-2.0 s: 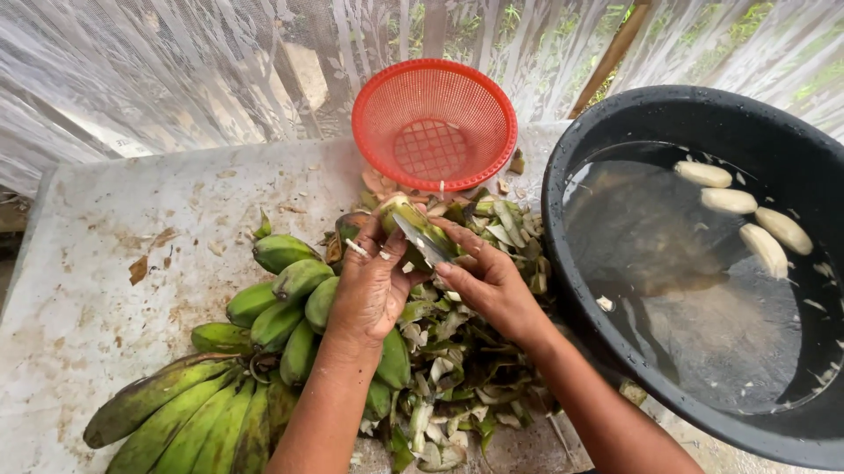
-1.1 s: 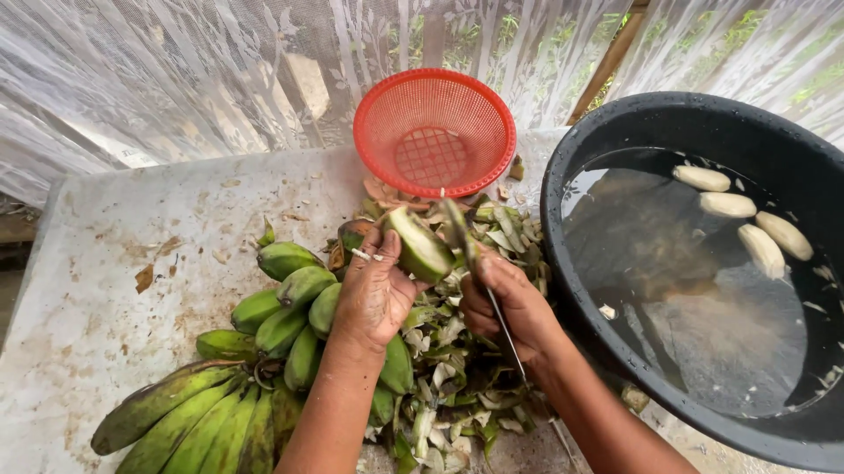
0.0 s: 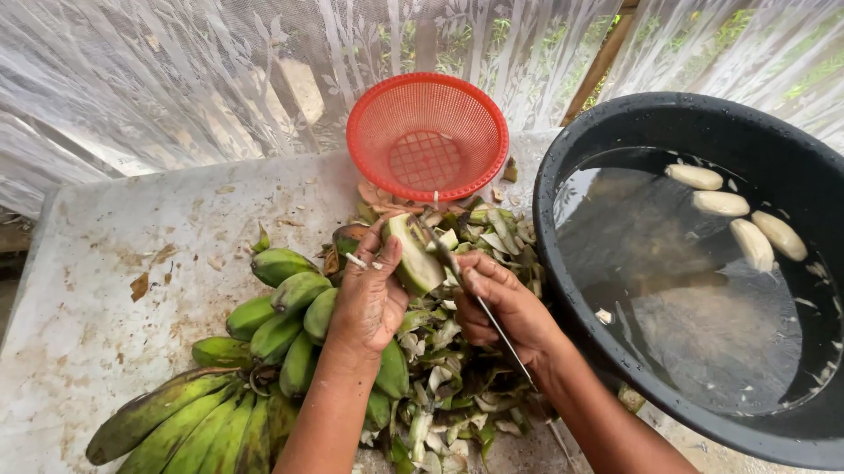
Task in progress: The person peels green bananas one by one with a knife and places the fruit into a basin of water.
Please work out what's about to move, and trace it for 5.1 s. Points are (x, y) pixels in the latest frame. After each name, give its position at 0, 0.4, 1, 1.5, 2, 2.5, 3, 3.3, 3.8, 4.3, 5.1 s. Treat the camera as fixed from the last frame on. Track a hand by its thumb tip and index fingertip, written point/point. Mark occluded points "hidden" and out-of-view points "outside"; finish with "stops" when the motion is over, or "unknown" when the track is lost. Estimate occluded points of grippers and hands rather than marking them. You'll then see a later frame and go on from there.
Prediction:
green banana: (413, 253) (409, 244) (403, 242) (404, 237) (417, 246) (403, 246) (401, 245) (398, 247) (402, 255) (400, 262) (401, 254)
kitchen knife: (466, 287) (441, 269) (455, 298) (438, 263) (464, 278) (497, 293) (433, 296) (424, 294) (456, 298) (428, 266) (485, 317)
left hand: (391, 237)/(400, 212) (395, 240)/(400, 214) (390, 239)/(396, 208) (416, 247)/(408, 212) (414, 252)/(409, 216) (378, 228)/(399, 212) (380, 232)/(395, 215) (379, 232)/(398, 216) (383, 238)/(400, 216) (387, 242)/(402, 219) (374, 229)/(392, 211)
right hand: (468, 277)/(448, 266) (444, 288)/(433, 242) (444, 269)/(426, 242) (441, 276)/(437, 234) (468, 257)/(447, 247) (493, 276)/(480, 243) (434, 319)/(429, 252) (431, 316)/(422, 257) (460, 295)/(438, 267) (426, 288)/(417, 235) (473, 284)/(446, 249)

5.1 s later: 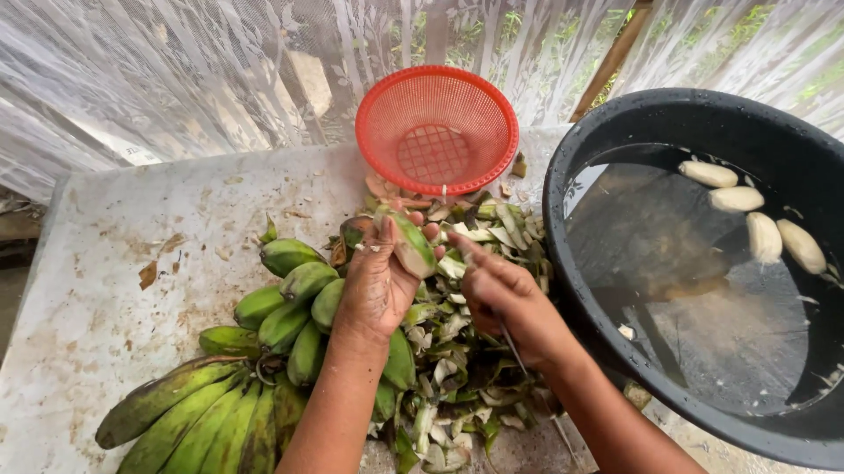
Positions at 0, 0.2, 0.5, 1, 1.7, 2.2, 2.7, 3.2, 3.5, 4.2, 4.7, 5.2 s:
kitchen knife: (493, 309) (431, 288) (435, 282) (447, 291) (432, 281) (452, 285) (435, 256) (436, 262) (474, 280) (430, 285) (431, 273) (434, 265)
left hand: (383, 220)/(400, 202) (379, 223)/(395, 206) (381, 223)/(399, 206) (370, 225)/(388, 204) (364, 222)/(392, 204) (376, 226)/(394, 201) (388, 227)/(401, 201) (388, 226)/(402, 200) (404, 226)/(412, 205) (363, 220)/(390, 207) (363, 222)/(390, 212) (368, 226)/(390, 211)
right hand: (482, 276)/(455, 241) (433, 317)/(430, 247) (437, 306)/(432, 254) (448, 283)/(430, 258) (423, 272)/(414, 240) (441, 268)/(423, 227) (443, 276)/(434, 222) (435, 274)/(428, 224) (459, 249)/(434, 222) (434, 309)/(441, 236) (428, 291)/(425, 246) (438, 281)/(436, 221)

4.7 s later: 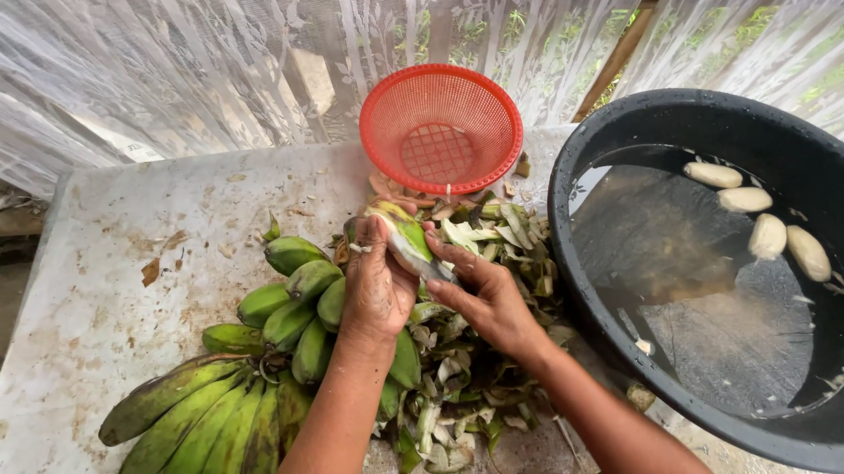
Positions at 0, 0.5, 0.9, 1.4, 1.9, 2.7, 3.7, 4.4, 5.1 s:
kitchen knife: (435, 270) (439, 263) (433, 255) (449, 287) (442, 254) (481, 268) (440, 266) (443, 260) (470, 278)
left hand: (369, 218)/(396, 209) (373, 222)/(396, 207) (373, 223)/(401, 202) (389, 224)/(398, 198) (400, 230)/(410, 203) (392, 223)/(420, 206) (385, 220)/(394, 204) (385, 222)/(387, 203) (392, 222)/(395, 200)
right hand: (433, 289)/(430, 243) (443, 278)/(441, 218) (437, 276)/(430, 228) (445, 256)/(430, 232) (445, 272)/(434, 216) (481, 242)/(457, 226) (444, 283)/(438, 246) (446, 279)/(439, 236) (464, 257)/(441, 242)

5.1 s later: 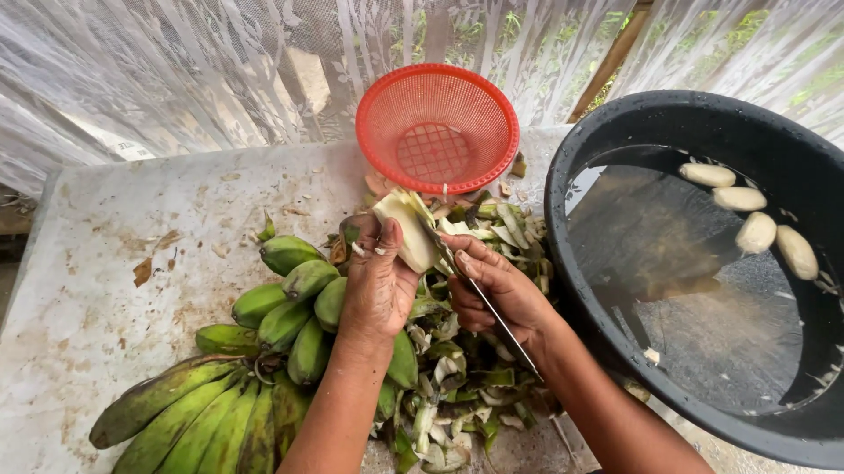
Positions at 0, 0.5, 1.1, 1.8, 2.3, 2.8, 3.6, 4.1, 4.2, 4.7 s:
green banana: (409, 230) (440, 231) (442, 233) (454, 249) (419, 224) (416, 224) (415, 226) (417, 229) (416, 229) (430, 237)
kitchen knife: (468, 279) (477, 283) (476, 274) (479, 276) (469, 298) (441, 259) (506, 299) (443, 279) (440, 278) (486, 266)
left hand: (390, 223)/(393, 200) (454, 248)/(440, 210) (458, 255)/(440, 214) (471, 270)/(459, 230) (425, 235)/(409, 193) (418, 240)/(411, 206) (395, 223)/(403, 199) (392, 225)/(398, 199) (393, 225)/(399, 202) (421, 240)/(405, 198)
right hand: (463, 258)/(439, 243) (474, 268)/(460, 227) (481, 254)/(463, 235) (478, 239)/(466, 264) (461, 269)/(446, 236) (442, 273)/(451, 238) (515, 250)/(446, 255) (434, 302)/(446, 227) (437, 302)/(443, 235) (480, 237)/(457, 225)

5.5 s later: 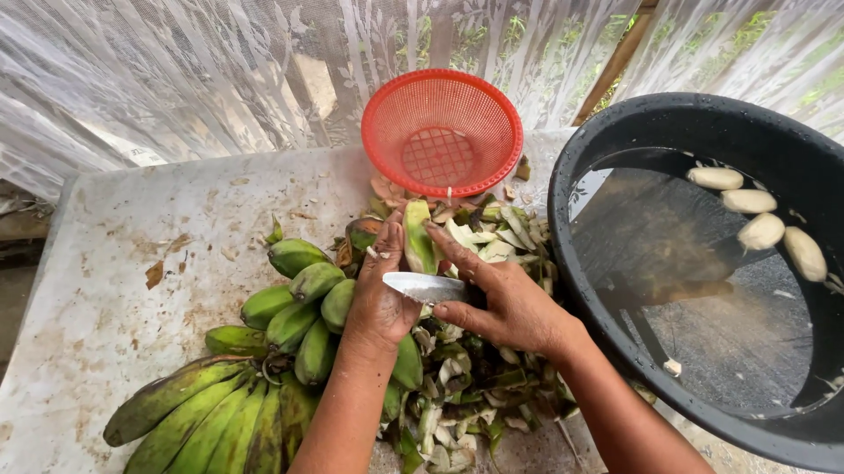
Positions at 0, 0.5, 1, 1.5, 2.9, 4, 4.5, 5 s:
green banana: (418, 240) (420, 239) (414, 244) (410, 245) (416, 261) (418, 267) (445, 275) (424, 248)
kitchen knife: (437, 288) (430, 268) (428, 287) (450, 297) (532, 253) (440, 254) (460, 230) (506, 291)
left hand: (386, 224)/(410, 201) (392, 226)/(416, 210) (385, 225)/(412, 209) (384, 230)/(403, 208) (399, 231)/(436, 225) (403, 234)/(424, 233) (438, 245)/(454, 247) (403, 218)/(440, 215)
right hand: (431, 317)/(432, 222) (439, 286)/(427, 240) (430, 308)/(426, 238) (441, 268)/(419, 238) (543, 198)/(501, 199) (437, 273)/(453, 223) (469, 238)/(454, 234) (500, 254)/(463, 239)

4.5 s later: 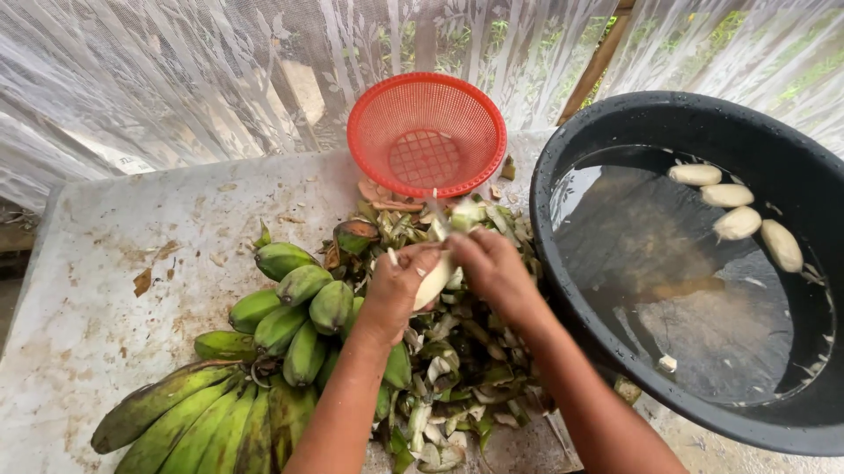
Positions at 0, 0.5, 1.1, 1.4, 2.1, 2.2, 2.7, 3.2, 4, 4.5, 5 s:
green banana: (433, 278) (411, 251) (419, 262) (415, 252) (407, 262) (408, 265) (417, 264) (420, 256) stops
kitchen knife: (446, 233) (491, 292) (496, 271) (485, 252) (445, 251) (447, 256) (456, 239) (424, 278) (440, 273) (438, 282) (455, 241)
left hand: (425, 248)/(441, 250) (389, 223)/(426, 219) (404, 238)/(433, 227) (399, 230)/(423, 216) (400, 235)/(412, 223) (399, 235)/(414, 224) (410, 241)/(423, 227) (407, 240)/(418, 228) (407, 240)/(416, 222) (407, 241)/(414, 226) (399, 235)/(420, 219)
right hand: (454, 241)/(441, 237) (484, 255)/(449, 242) (491, 232)/(457, 220) (476, 259)/(455, 251) (447, 273)/(459, 270) (443, 280)/(455, 278) (460, 256)/(472, 268) (436, 292)/(442, 306) (441, 289)/(458, 285) (432, 309)/(449, 303) (450, 257)/(459, 265)

